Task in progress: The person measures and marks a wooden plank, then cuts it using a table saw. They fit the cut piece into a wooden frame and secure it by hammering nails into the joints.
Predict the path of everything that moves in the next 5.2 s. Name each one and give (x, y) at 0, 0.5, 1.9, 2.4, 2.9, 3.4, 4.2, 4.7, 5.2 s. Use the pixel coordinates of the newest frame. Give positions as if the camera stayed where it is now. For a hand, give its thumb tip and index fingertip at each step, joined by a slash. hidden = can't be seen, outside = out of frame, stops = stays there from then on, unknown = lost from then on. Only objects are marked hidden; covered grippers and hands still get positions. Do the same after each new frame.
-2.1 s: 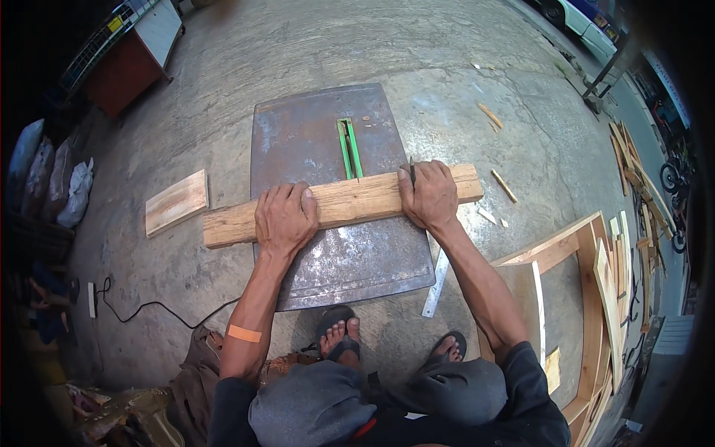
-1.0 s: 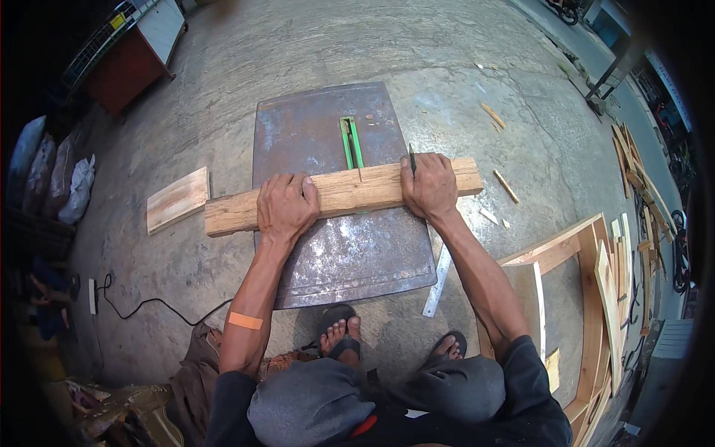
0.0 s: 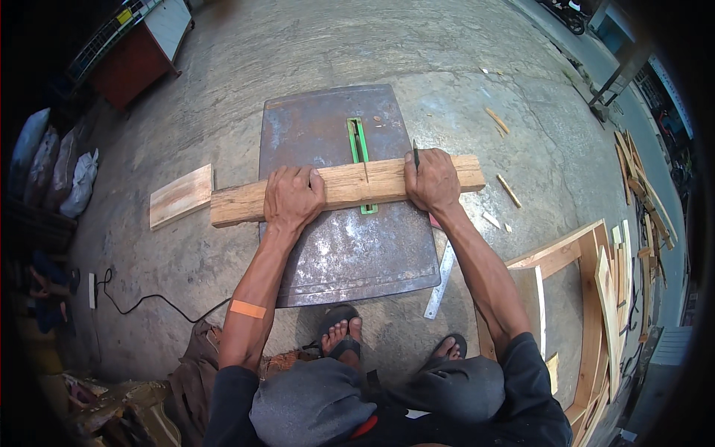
long wooden plank: (349, 188) (349, 186) (349, 181) (347, 177) (346, 175) (287, 228) (247, 273) (372, 290) (325, 292)
short wooden plank: hidden hidden hidden hidden hidden (441, 181) (340, 283) (366, 272) (354, 275)
green pencil: (416, 155) (414, 154) (414, 151) (413, 146) (412, 143) (443, 156) (450, 239) (435, 265) (419, 264)
left hand: (313, 174)/(310, 176) (312, 172)/(310, 175) (313, 170)/(310, 172) (313, 164)/(309, 168) (312, 162)/(309, 167) (308, 209)/(306, 205) (325, 314)/(301, 265) (307, 305)/(292, 246) (290, 306)/(284, 244)
right hand: (409, 159)/(414, 163) (408, 157)/(413, 162) (408, 154)/(414, 160) (407, 150)/(411, 156) (406, 147)/(412, 153) (436, 158)/(438, 167) (427, 245)/(433, 228) (432, 270)/(427, 266) (425, 275)/(415, 260)

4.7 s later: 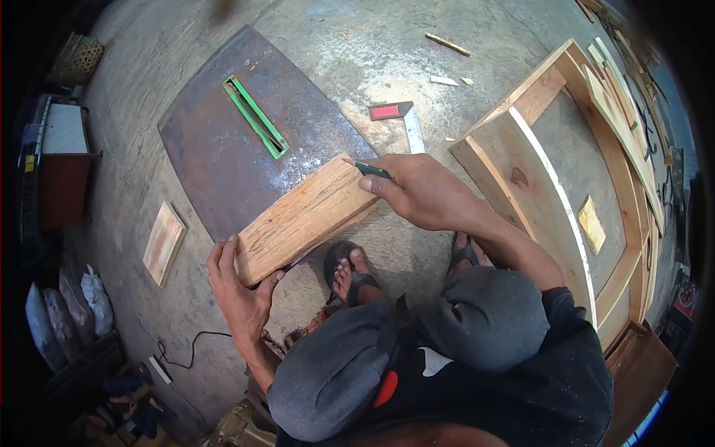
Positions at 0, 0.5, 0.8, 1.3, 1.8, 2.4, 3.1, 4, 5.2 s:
long wooden plank: (326, 232) (299, 252) (294, 253) (290, 254) (301, 250) (227, 283) stops
short wooden plank: (306, 219) (312, 226) (313, 228) (316, 226) (300, 229) (250, 260) (231, 293) (223, 297) (225, 293)
green pencil: (373, 171) (352, 181) (354, 177) (362, 168) (404, 126) (285, 92) (220, 279) (225, 270) (222, 270)
left hand: (283, 277)/(231, 238) (271, 286)/(225, 239) (269, 284)/(224, 241) (271, 283)/(226, 240) (271, 285)/(228, 241) (291, 271)/(268, 249) (300, 271)/(287, 254) (296, 269)/(276, 251) (301, 269)/(279, 248)
right hand: (368, 180)/(369, 176) (362, 191)/(350, 177) (362, 187)/(351, 178) (361, 178)/(366, 188) (392, 133)/(372, 128) (274, 124)/(265, 54) (225, 277)/(217, 267) (224, 267)/(217, 262) (228, 272)/(229, 263)

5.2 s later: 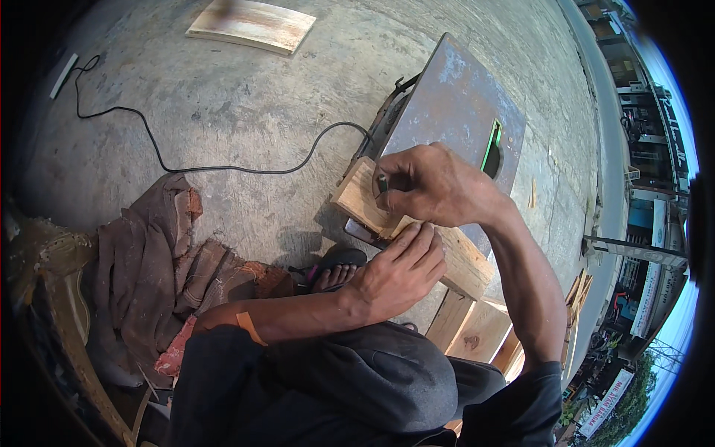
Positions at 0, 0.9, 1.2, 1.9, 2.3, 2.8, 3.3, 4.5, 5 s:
long wooden plank: (361, 196) (361, 196) (361, 196) (361, 196) (411, 230) (388, 203) (446, 206) (447, 191) (450, 189)
short wooden plank: (446, 248) (446, 242) (455, 251) (227, 223) (251, 200) stops
green pencil: (383, 186) (468, 205) (497, 213) hidden hidden hidden hidden hidden hidden
left hand: (423, 274)/(435, 248) (424, 271)/(436, 247) (426, 257)/(443, 233) (236, 237)/(213, 226) (380, 230)/(356, 208) (373, 235)/(413, 184) (418, 222)/(451, 182) (421, 210)/(452, 171) (423, 210)/(452, 171)
right hand: (395, 201)/(399, 195) (423, 165)/(416, 160) (483, 194)/(466, 170) (432, 277)/(430, 277) (441, 281)/(444, 266) (447, 313)/(449, 296) (461, 249)/(490, 228) (464, 237)/(491, 219) (466, 236)/(492, 219)

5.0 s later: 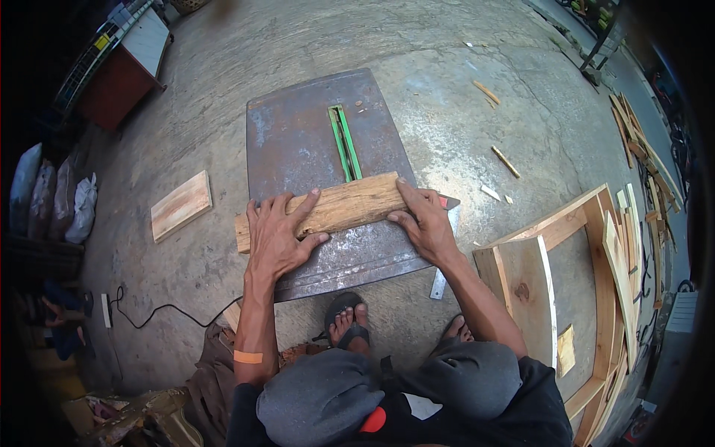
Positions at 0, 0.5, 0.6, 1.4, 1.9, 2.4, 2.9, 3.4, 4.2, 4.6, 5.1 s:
long wooden plank: (324, 209) (328, 213) (327, 212) (324, 208) (322, 203) (323, 201) (324, 196) (322, 194) (324, 189) (324, 187) (323, 183)
left hand: (326, 241)/(316, 195) (325, 242)/(317, 195) (325, 240)/(317, 193) (325, 235)/(315, 187) (322, 232)/(314, 184) (324, 228)/(314, 183) (323, 227)/(315, 179) (323, 224)/(314, 177) (323, 218)/(314, 173) (322, 215)/(314, 171) (321, 212)/(313, 168)
right hand: (393, 220)/(401, 182) (394, 221)/(402, 183) (394, 221)/(402, 183) (391, 215)/(399, 179) (394, 212)/(397, 176) (395, 208)/(398, 174) (396, 204)/(399, 170) (394, 201)/(398, 167) (394, 195)/(397, 164) (394, 192)/(395, 163) (392, 187)/(393, 159)

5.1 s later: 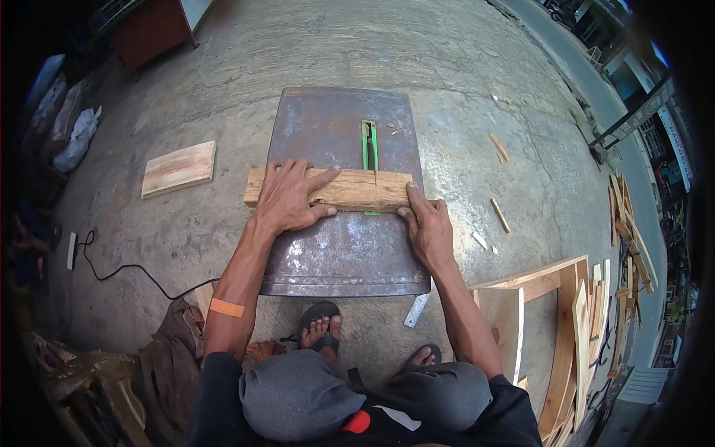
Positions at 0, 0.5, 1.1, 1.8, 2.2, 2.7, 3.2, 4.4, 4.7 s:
long wooden plank: (330, 189) (330, 186) (330, 184) (329, 179) (330, 176) (329, 174) (313, 168) (434, 284) (466, 277)
small wooden offcut block: hidden hidden hidden hidden hidden hidden (395, 172) (453, 164) (453, 164)
table saw with green blade slot: (345, 182) (345, 182) (345, 182) (345, 182) (345, 182) (345, 182) (345, 182) (345, 182) (329, 182)
left hand: (331, 216)/(335, 172) (332, 213)/(336, 169) (333, 207)/(337, 166) (332, 205)/(335, 163) (334, 202)/(336, 161) (335, 197)/(337, 159) (335, 190)/(332, 152) (315, 321)/(342, 317) (285, 278)/(298, 270)
right hand: (403, 211)/(411, 186) (403, 209)/(411, 183) (402, 205)/(410, 179) (403, 200)/(410, 175) (403, 198)/(410, 173) (403, 194)/(408, 170) (402, 190)/(410, 170) (408, 331)/(398, 283) (433, 308)/(437, 266)

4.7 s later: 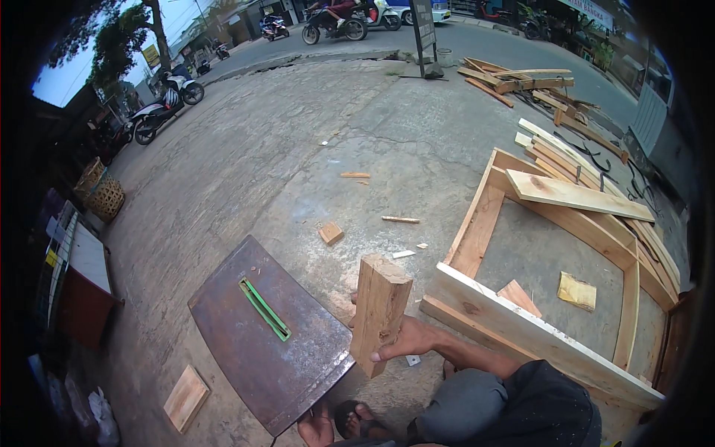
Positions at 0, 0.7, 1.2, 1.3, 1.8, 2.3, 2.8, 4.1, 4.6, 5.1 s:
long wooden plank: (379, 313) (377, 311) (383, 309) (389, 303) (510, 245) (494, 229) (437, 280) (471, 268) (434, 307) (433, 300)
table saw with green blade slot: (269, 331) (272, 330) (271, 330) (273, 330) (246, 328) stops
left hand: (302, 414)/(306, 402) (305, 413)/(298, 405) (298, 425)/(292, 403) (292, 425)/(287, 404) (234, 422)/(243, 409) (343, 367)/(343, 362) (402, 291)/(406, 297) (400, 298)/(411, 298) (400, 296)/(411, 296) (390, 304)/(401, 302)
right hand: (372, 359)/(356, 327) (370, 352)/(355, 317) (376, 350)/(360, 300) (380, 348)/(368, 290) (477, 293)/(491, 219) (509, 254)/(500, 242) (457, 283)/(438, 272) (484, 254)/(477, 264) (453, 297)/(447, 317) (449, 288)/(439, 298)

